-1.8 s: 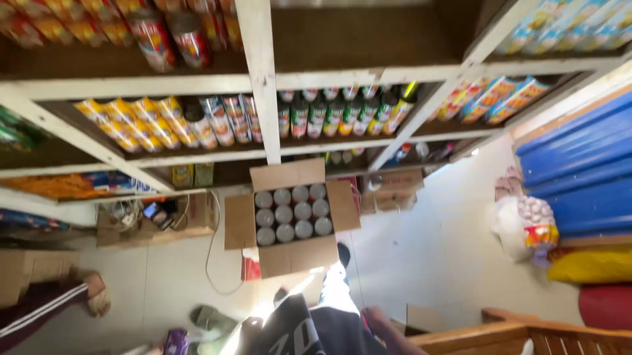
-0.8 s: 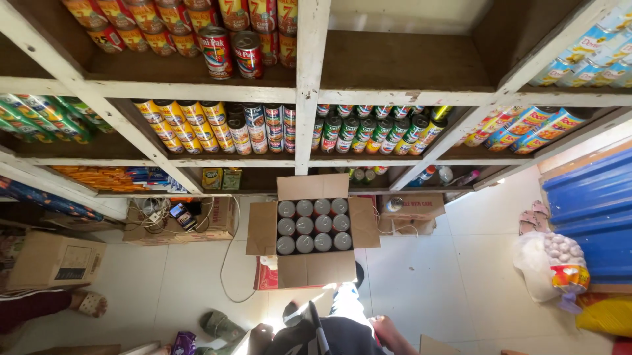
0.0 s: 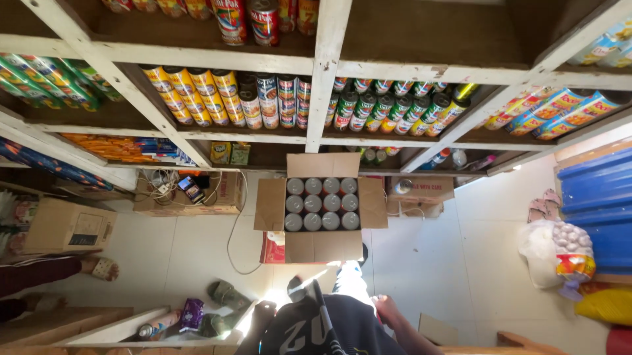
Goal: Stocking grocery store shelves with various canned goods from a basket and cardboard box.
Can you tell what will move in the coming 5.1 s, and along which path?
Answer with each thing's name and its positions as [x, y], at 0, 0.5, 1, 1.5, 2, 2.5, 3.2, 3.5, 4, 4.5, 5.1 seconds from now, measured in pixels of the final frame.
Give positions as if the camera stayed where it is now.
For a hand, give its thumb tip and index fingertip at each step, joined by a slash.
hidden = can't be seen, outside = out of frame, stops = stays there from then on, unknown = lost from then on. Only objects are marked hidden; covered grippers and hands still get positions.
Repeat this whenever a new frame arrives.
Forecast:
open cardboard box of cans: [322, 205] [322, 205] [322, 206] [321, 204] [319, 204] [323, 203] [318, 211] [318, 239] [422, 334] outside outside
left hand: [276, 299]/[278, 304] [277, 238]/[274, 235] [292, 199]/[286, 205] [293, 193]/[286, 202] [289, 190]/[288, 198] [291, 200]/[293, 196] [284, 214]/[278, 212] [280, 237]/[278, 231] [387, 294]/[385, 291] outside [397, 328]/[395, 327]
right hand: [371, 297]/[370, 305] [364, 236]/[368, 229] [355, 214]/[362, 213] [361, 218]/[361, 217] [356, 217]/[358, 217] [358, 218]/[360, 217] [358, 221]/[361, 223] [361, 259]/[372, 262] outside outside outside

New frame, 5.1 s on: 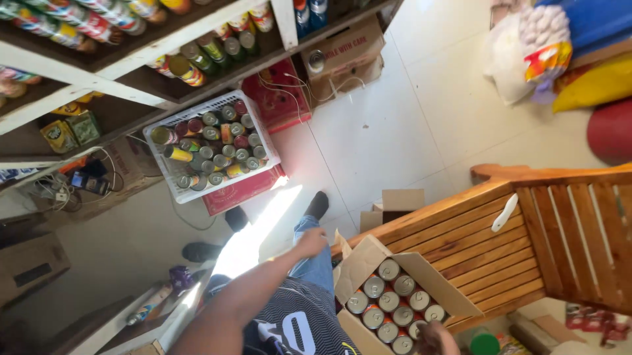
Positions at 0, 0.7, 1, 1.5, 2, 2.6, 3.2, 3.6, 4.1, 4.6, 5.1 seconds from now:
open cardboard box of cans: [395, 308] [387, 278] [387, 278] [387, 278] [387, 278] hidden hidden hidden hidden hidden hidden
yellow Argentina can: [235, 171] [235, 171] [235, 171] [233, 163] [213, 154] [86, 122] outside outside outside outside outside
left hand: [327, 239]/[327, 236] [215, 195]/[218, 193] [229, 173]/[226, 165] [238, 166]/[224, 164] [195, 169]/[194, 159] [68, 154]/[83, 130] [11, 50]/outside outside outside outside outside
right hand: [415, 327]/[416, 329] [230, 196]/[236, 194] [226, 166]/[226, 159] [227, 165]/[230, 161] [209, 155]/[214, 147] [78, 129]/[70, 89] [6, 37]/outside outside outside outside outside

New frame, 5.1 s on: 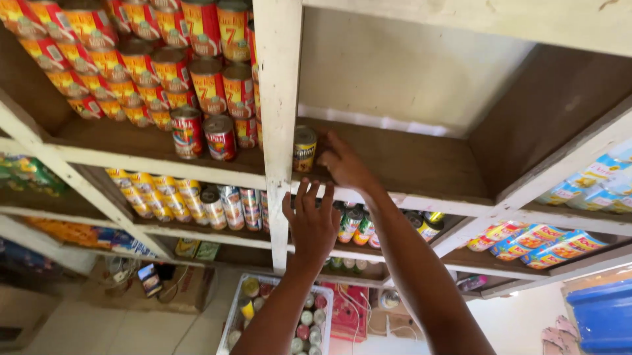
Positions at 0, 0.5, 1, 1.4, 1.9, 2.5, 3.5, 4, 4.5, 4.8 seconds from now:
green Fresca tuna can: outside outside outside outside outside [305, 350] [329, 279] [376, 188] [412, 170] [443, 174]
left hand: [332, 207]/[327, 186] [288, 301]/[287, 297] outside outside outside [301, 354]/outside [330, 295]/[321, 267] [374, 211]/[366, 177] [415, 186]/[405, 170] [445, 191]/[439, 171]
right hand: [324, 158]/[316, 133] [340, 279]/[335, 280] outside outside outside/[304, 354] outside/[313, 350] [334, 288]/[341, 262] [373, 204]/[391, 163] [415, 183]/[420, 153] [462, 206]/[475, 190]

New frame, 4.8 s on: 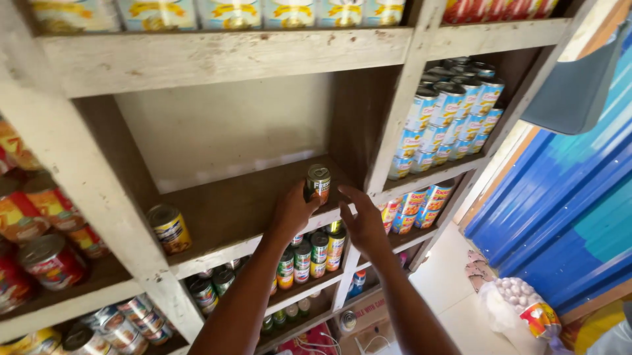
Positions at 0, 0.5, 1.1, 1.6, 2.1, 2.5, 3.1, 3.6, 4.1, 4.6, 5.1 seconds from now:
green Fresca tuna can: [318, 185] [350, 176] [353, 176] [346, 177] stops
yellow Argentina can: outside outside outside outside outside outside outside outside outside [264, 268] [214, 197]
left hand: [322, 200]/[311, 185] [355, 191]/[342, 177] [355, 190]/[345, 178] [309, 311]/[308, 300] outside outside outside outside outside [266, 296]/[247, 271] [217, 239]/[198, 223]
right hand: [340, 206]/[344, 188] [351, 221]/[358, 196] [352, 222]/[358, 202] outside outside outside outside outside outside/[263, 337] [258, 292]/[256, 254] [207, 218]/[201, 192]

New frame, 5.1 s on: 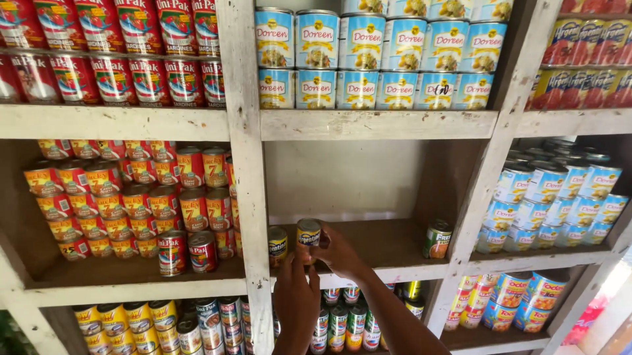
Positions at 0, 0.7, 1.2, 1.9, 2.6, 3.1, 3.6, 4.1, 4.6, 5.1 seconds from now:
yellow Argentina can: [308, 240] [299, 243] [306, 254] stops
green Fresca tuna can: outside outside outside outside outside outside outside outside [338, 250] [330, 252]
left hand: [312, 269]/[300, 251] [307, 286]/[295, 261] outside outside outside outside outside outside [335, 282]/[324, 268] [327, 293]/[322, 275]
right hand: [307, 249]/[305, 228] [300, 255]/[299, 230] outside outside outside outside outside outside/[346, 337] [335, 259]/[341, 232] [327, 265]/[329, 239]

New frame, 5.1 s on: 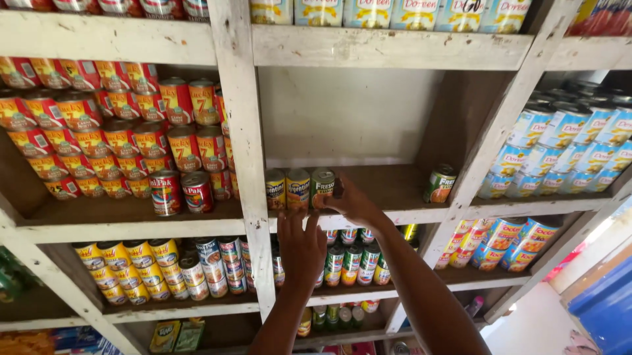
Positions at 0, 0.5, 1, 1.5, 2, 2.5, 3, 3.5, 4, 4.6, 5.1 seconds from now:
yellow and green can: hidden hidden hidden hidden hidden outside [319, 321] [362, 208] [349, 189] stops
left hand: [319, 228]/[314, 210] [319, 250]/[317, 236] outside outside outside outside [315, 345]/[311, 331] [353, 236]/[343, 218] [348, 220]/[344, 214] [348, 217]/[345, 206] [349, 216]/[347, 207]
right hand: [320, 201]/[323, 176] [340, 243]/[338, 237] outside outside outside outside [321, 342]/[323, 317] [356, 230]/[362, 201] [346, 202]/[350, 181] stops

